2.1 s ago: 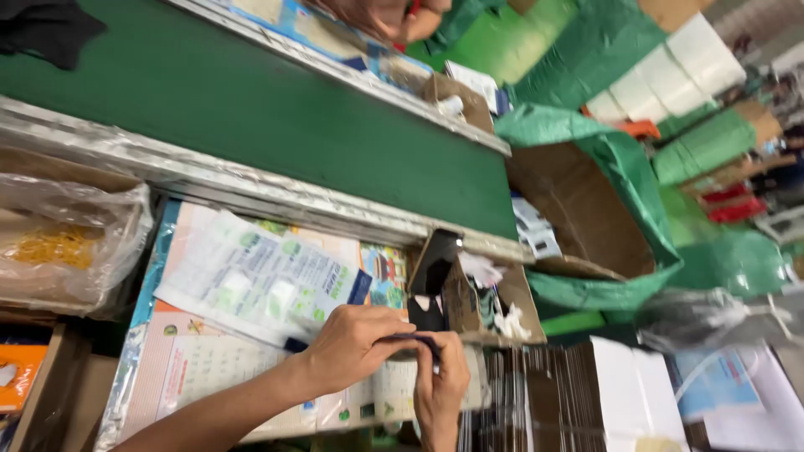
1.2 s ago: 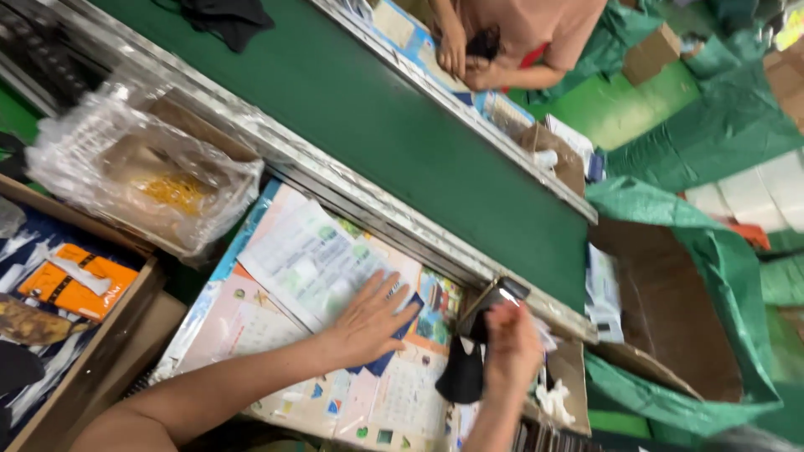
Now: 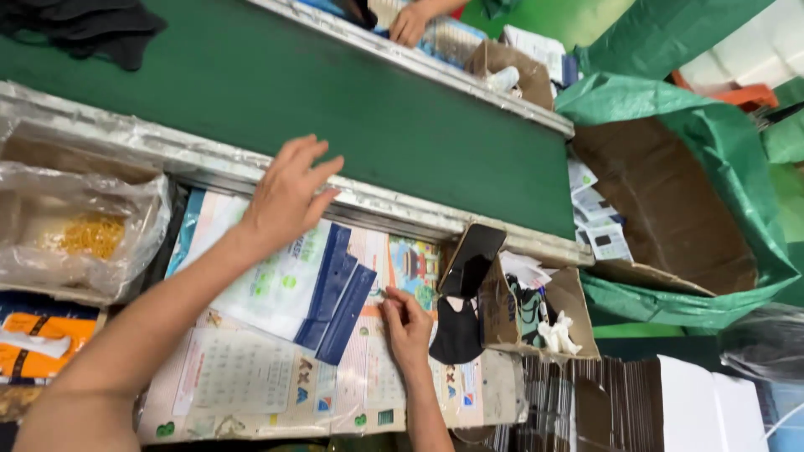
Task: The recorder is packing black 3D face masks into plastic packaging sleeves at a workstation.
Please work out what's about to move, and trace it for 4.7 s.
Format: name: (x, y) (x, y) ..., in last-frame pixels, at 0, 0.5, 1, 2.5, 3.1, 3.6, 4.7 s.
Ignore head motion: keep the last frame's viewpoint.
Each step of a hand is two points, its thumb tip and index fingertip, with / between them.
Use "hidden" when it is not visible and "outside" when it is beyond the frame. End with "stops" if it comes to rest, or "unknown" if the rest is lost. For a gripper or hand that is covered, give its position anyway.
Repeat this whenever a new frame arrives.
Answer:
bunch of black face masks: (88, 28) (88, 28) hidden (401, 365) (401, 369) (425, 348) (410, 306)
white and blue mask sleeve: (266, 274) (266, 274) (266, 274) (266, 274) (266, 274) (266, 274) (351, 274)
left hand: (333, 199)/(337, 166) (320, 136)/(312, 50) unknown
right hand: (386, 305)/(388, 292) (391, 306)/(392, 295) (409, 281)/(420, 262) (383, 391)/(408, 347) (388, 373)/(414, 330) (403, 363)/(413, 351) (387, 310)/(402, 294)

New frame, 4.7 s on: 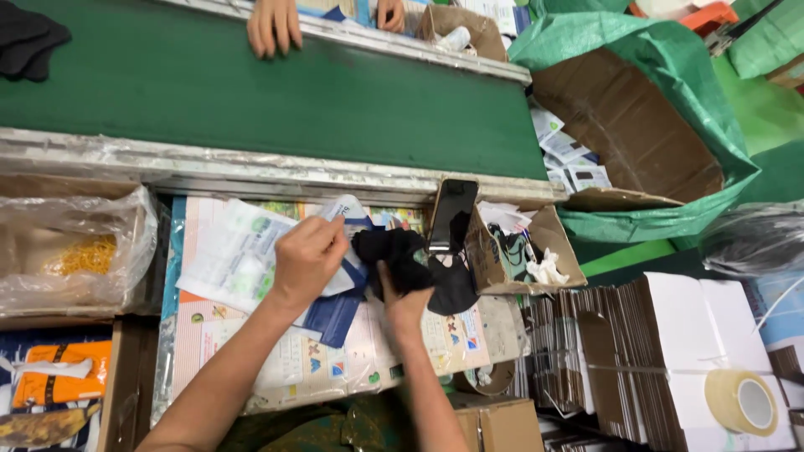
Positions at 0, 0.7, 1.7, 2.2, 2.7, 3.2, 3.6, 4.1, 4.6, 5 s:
white and blue mask sleeve: (333, 239) (356, 278) (369, 208) (510, 142) (564, 146) stops
stack of plastic mask sleeves: (258, 266) (258, 266) (258, 266) (258, 266) (274, 265) (276, 259) (288, 251) (288, 245) (295, 248) (297, 243)
left hand: (347, 237)/(350, 222) (392, 286)/(393, 222) (364, 217)/(367, 206) (331, 197)/(322, 152) (303, 251)/(303, 211) (292, 281)/(307, 221) (299, 306)/(329, 240) (308, 303)/(340, 248) (317, 287)/(338, 232) (323, 288)/(341, 235)
right hand: (376, 267)/(388, 249) (391, 292)/(393, 277) (393, 229)/(395, 220) (532, 201)/(518, 193) (427, 246)/(420, 238) (415, 259)/(411, 248) (396, 266)/(392, 252) (388, 274)/(385, 259) (370, 265)/(366, 255) (360, 233)/(328, 250)

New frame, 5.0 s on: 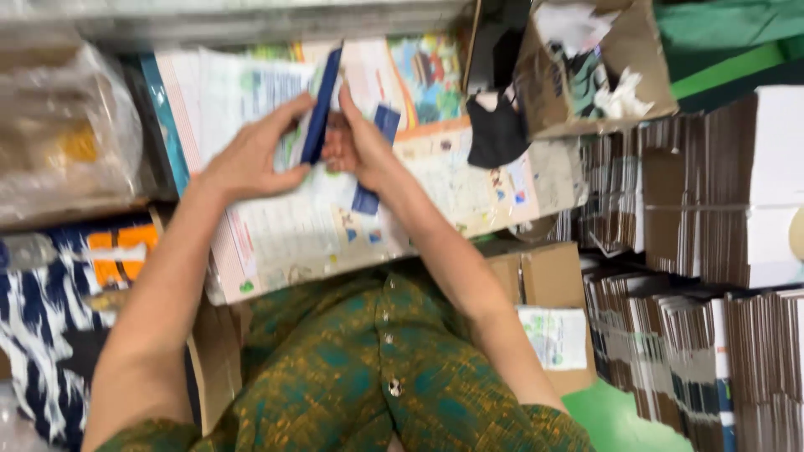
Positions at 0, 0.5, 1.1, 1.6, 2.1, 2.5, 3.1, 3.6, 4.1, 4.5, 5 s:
stack of plastic mask sleeves: (270, 116) (322, 131) (258, 122) (214, 113) stops
bunch of black face masks: hidden hidden hidden hidden hidden (319, 33) (394, 124) (501, 137) (395, 101) (405, 175) (404, 176)
left hand: (303, 172)/(310, 100) (353, 209)/(377, 151) (324, 180)/(316, 112) unknown
right hand: (343, 92)/(310, 119) (400, 149)/(389, 159) (343, 109)/(336, 106) (365, 91)/(359, 76) (383, 89)/(375, 75) (400, 62)/(393, 27) (399, 116)/(433, 26) (483, 104)/(505, 73) (434, 130)/(480, 83) (411, 196)/(426, 158) (399, 199)/(423, 123)

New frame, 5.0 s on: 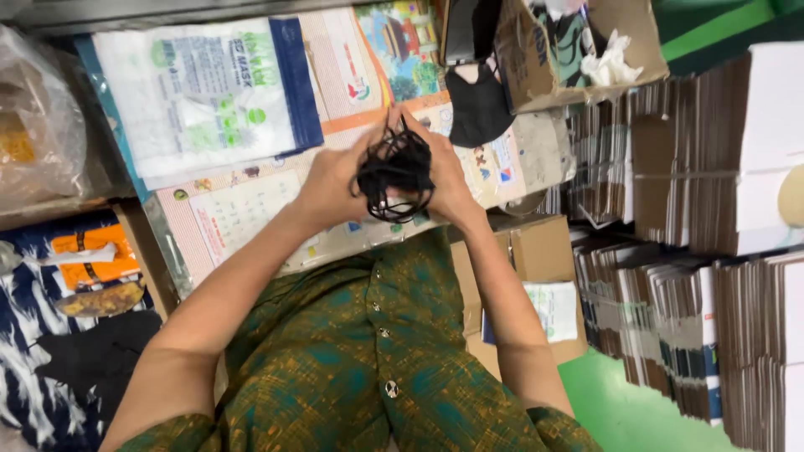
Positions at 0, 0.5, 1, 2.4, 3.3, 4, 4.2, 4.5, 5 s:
bunch of black face masks: (396, 169) (408, 145) (427, 120) (427, 117) hidden hidden hidden hidden hidden
white and blue mask sleeve: (210, 97) (210, 97) (252, 110) (296, 109) (365, 177) (384, 180) (385, 161) (365, 127) outside
left hand: (395, 189)/(381, 112) (380, 135)/(394, 93) (345, 112)/(333, 90) (357, 93)/(362, 91) (411, 179)/(415, 127) (433, 165)/(432, 160) (401, 140)/(403, 127) (334, 104)/(307, 32) (345, 149)/(324, 86)
right hand: (391, 191)/(413, 112) (398, 165)/(408, 137) (411, 143)/(424, 115) (399, 128)/(414, 103) (432, 165)/(430, 144) (462, 155)/(461, 153) (447, 152)/(455, 149) (455, 103)/(458, 105) (497, 58)/(488, 44)

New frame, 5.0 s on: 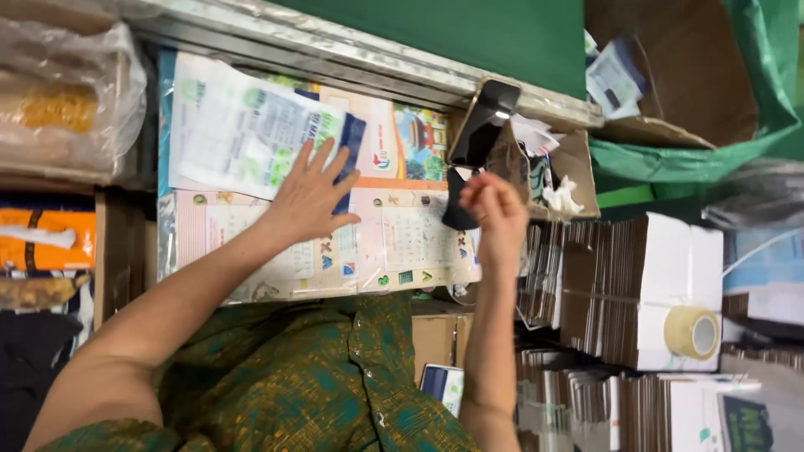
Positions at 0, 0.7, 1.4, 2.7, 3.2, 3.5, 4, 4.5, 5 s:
bunch of black face masks: hidden outside outside (401, 208) (406, 225) (406, 220) (404, 255) (424, 209) (416, 222)
white and blue mask sleeve: (268, 136) (268, 136) (268, 136) (268, 136) (268, 136) (268, 136) (268, 136) (284, 171) (301, 188)
left hand: (356, 223)/(353, 171) (329, 128)/(307, 67) outside (389, 227)/(385, 188) (405, 249)/(399, 174) (388, 236)/(384, 157) (399, 253)/(430, 211) (347, 185)/(337, 169) (356, 204)/(356, 193)
right hand: (490, 186)/(485, 175) (373, 204)/(370, 199) (387, 200)/(387, 190) (424, 231)/(488, 188) (381, 243)/(407, 197) (385, 238)/(397, 212) (384, 239)/(406, 198) (401, 221)/(412, 207) (396, 236)/(408, 217)

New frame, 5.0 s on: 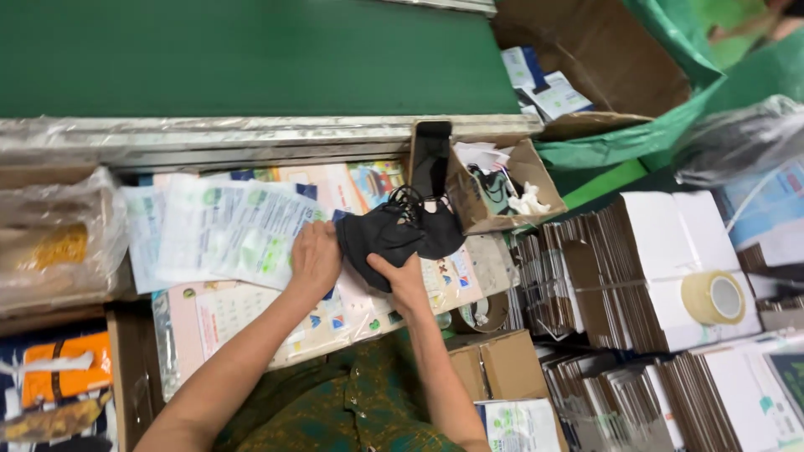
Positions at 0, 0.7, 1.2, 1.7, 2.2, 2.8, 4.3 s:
white and blue mask sleeve: (276, 236) (315, 212) (363, 262) (388, 263) (381, 253) (474, 74) hidden
left hand: (331, 239)/(329, 229) (367, 236)/(371, 191) (389, 265)/(391, 234) (406, 258)/(410, 248) (380, 219)/(378, 217) (326, 275)/(311, 232) (278, 261)/(249, 235)
right hand: (371, 258)/(381, 239) (395, 256)/(391, 233) (400, 270)/(399, 253) (419, 260)/(426, 245) (421, 249)/(430, 250) (456, 187)/(449, 179) (331, 255)/(327, 249)

